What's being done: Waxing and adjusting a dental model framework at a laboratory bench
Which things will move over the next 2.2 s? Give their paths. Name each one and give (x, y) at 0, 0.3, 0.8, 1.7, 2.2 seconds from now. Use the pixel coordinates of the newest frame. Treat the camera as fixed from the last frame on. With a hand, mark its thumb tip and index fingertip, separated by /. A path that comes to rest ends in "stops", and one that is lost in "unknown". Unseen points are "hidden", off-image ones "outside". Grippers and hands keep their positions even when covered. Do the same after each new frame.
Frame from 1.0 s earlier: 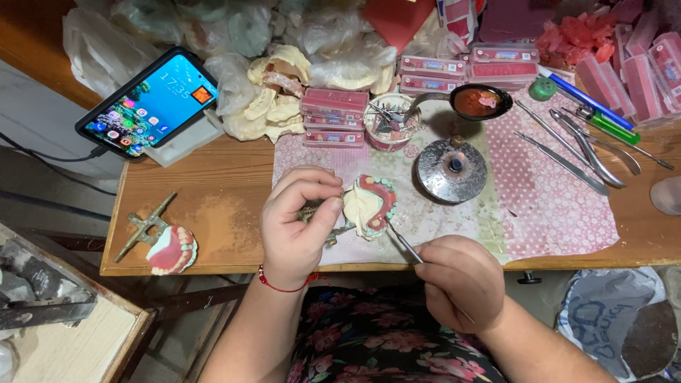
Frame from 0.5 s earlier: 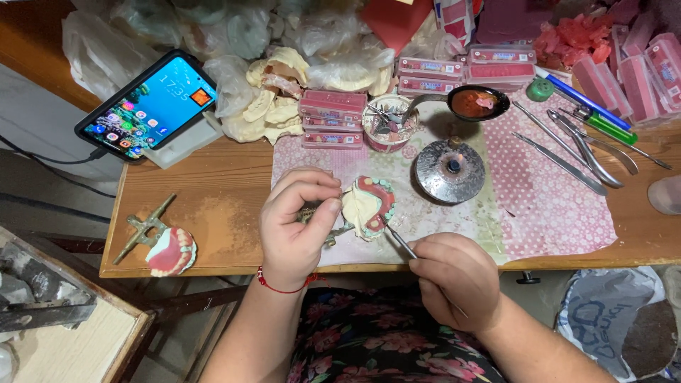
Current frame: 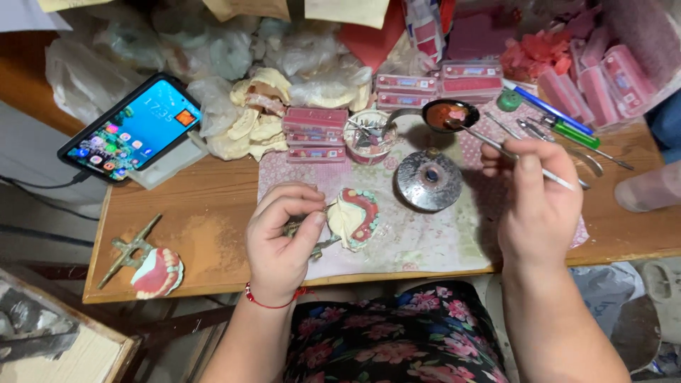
metal wax spatula: (511, 155) (520, 153) (407, 256) (405, 265) (406, 269)
right hand: (525, 158)/(512, 151) (525, 145)/(511, 141) (425, 276)/(411, 263) (416, 282)/(404, 274) (424, 288)/(409, 275)

